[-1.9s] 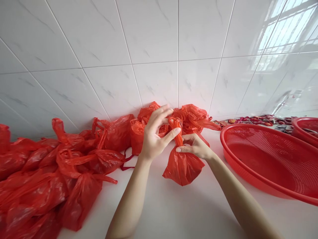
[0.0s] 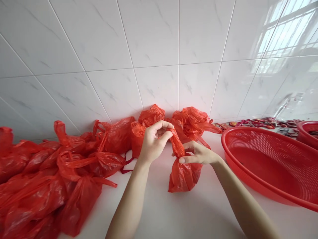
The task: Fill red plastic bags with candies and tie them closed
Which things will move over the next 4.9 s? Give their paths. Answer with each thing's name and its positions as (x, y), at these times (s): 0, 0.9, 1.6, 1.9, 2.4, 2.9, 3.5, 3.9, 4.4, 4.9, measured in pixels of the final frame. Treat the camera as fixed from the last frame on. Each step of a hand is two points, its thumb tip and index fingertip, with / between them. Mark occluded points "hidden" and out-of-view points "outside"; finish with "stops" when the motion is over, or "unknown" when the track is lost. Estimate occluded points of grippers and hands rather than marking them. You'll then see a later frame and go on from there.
filled red plastic bag: (183, 169) (180, 171) (171, 166) (175, 171) (177, 174) (172, 169) (175, 174) (177, 168) (180, 169) (182, 171)
left hand: (173, 132)/(173, 131) (171, 128)/(171, 123) (175, 134)/(179, 128) (172, 133)/(176, 127) (166, 129)/(165, 119) (171, 132)/(172, 124) (171, 132)/(171, 123) (174, 133)/(176, 125) (158, 130)/(162, 124) (153, 128)/(154, 123)
right hand: (178, 163)/(177, 162) (173, 167)/(172, 162) (175, 151)/(175, 150) (172, 168)/(174, 160) (173, 169)/(177, 161) (173, 155)/(173, 153) (171, 168)/(173, 162) (177, 155)/(179, 155) (174, 161)/(168, 146) (171, 158)/(171, 156)

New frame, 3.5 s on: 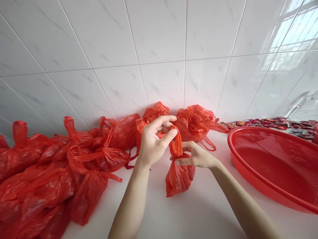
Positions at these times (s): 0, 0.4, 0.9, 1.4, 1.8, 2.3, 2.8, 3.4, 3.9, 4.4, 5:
filled red plastic bag: (179, 172) (182, 166) (185, 167) (186, 169) (184, 178) (181, 185) (172, 169) (183, 176) (183, 174) (179, 169) (173, 155)
left hand: (176, 129)/(177, 120) (179, 131)/(181, 122) (163, 127)/(167, 121) (158, 125)/(159, 119) (163, 125)/(160, 125) (165, 127)/(162, 128) (163, 127)/(165, 123) (166, 126)/(169, 119) (172, 130)/(176, 123) (170, 130)/(170, 117) (165, 130)/(164, 141)
right hand: (175, 165)/(178, 159) (181, 153)/(184, 153) (179, 159)/(173, 144) (175, 155)/(175, 154) (174, 152)/(180, 159) (174, 161)/(178, 168) (173, 159)/(173, 145) (174, 160)/(178, 157) (175, 164)/(181, 156) (174, 158)/(188, 159) (190, 153)/(187, 142)

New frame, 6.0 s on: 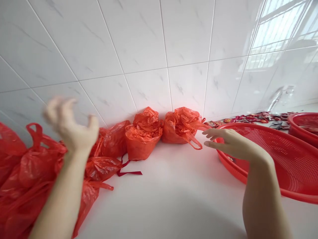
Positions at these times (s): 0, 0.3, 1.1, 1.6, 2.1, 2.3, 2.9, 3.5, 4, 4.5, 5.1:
empty red plastic bag: (189, 117) (189, 117) (186, 114) (211, 111) (198, 124) (198, 125) (199, 132) (189, 145) (192, 144) (196, 147) (185, 156)
right hand: (205, 141)/(202, 136) (204, 144)/(199, 139) (195, 135)/(194, 122) (225, 109)/(225, 116) (203, 113)/(206, 123) (214, 109)/(218, 119) (210, 114)/(199, 123) (191, 128)/(187, 113) (195, 121)/(194, 119) (201, 118)/(200, 118) (191, 149)/(193, 131)

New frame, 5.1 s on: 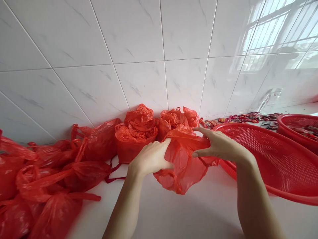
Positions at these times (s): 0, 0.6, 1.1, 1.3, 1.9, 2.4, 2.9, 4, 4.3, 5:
empty red plastic bag: (184, 159) (177, 162) (172, 146) (178, 152) (185, 173) (180, 181) (178, 186) (184, 182) (182, 182) (183, 175)
left hand: (172, 165)/(169, 152) (175, 172)/(174, 155) (166, 151)/(164, 137) (164, 160)/(168, 148) (171, 181)/(177, 178) (159, 191)/(161, 195) (168, 183)/(171, 193) (166, 190)/(162, 198) (165, 179)/(168, 185) (163, 183)/(173, 179)
right hand: (191, 153)/(192, 131) (180, 150)/(184, 145) (191, 152)/(186, 148) (195, 156)/(192, 152) (204, 179)/(200, 172) (205, 176)/(194, 167) (185, 174)/(180, 183) (205, 186)/(198, 184) (200, 183)/(195, 187) (209, 176)/(198, 177)

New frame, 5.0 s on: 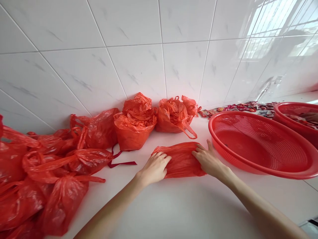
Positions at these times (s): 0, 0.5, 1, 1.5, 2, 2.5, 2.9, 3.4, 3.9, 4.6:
empty red plastic bag: (181, 160) (177, 157) (177, 162) (175, 159) (176, 157) (177, 159) (178, 164) (178, 160) (179, 154) (179, 153)
left hand: (163, 167)/(172, 163) (163, 162)/(171, 162) (160, 172)/(171, 156) (159, 163)/(163, 159) (160, 161)/(166, 166) (157, 172)/(168, 159) (166, 158)/(170, 161) (166, 169)/(167, 155) (157, 159)/(169, 158) (164, 157)/(169, 159)
right hand: (205, 160)/(195, 161) (193, 160)/(189, 163) (191, 169)/(187, 154) (189, 161)/(192, 160) (192, 162)/(187, 161) (201, 163)/(192, 162) (191, 160)/(196, 167) (188, 166)/(187, 154) (191, 158)/(190, 150) (193, 154)/(193, 157)

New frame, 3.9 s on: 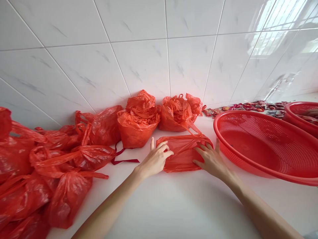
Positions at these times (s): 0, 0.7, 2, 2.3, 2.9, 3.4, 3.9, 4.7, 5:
empty red plastic colander basket: (266, 145) (266, 145) (266, 145) (271, 142) (301, 153) (298, 153) stops
small dark wrapped candy: hidden hidden hidden (262, 162) hidden hidden (197, 147) (185, 154) (185, 154)
left hand: (160, 158)/(172, 156) (167, 156)/(171, 158) (189, 186)/(196, 190) (189, 185)/(196, 190) (189, 185)/(197, 189) (188, 185)/(198, 188) (186, 173)/(190, 164) (184, 151)/(185, 153) (183, 153)/(183, 155)
right hand: (195, 158)/(193, 149) (196, 153)/(196, 156) unknown

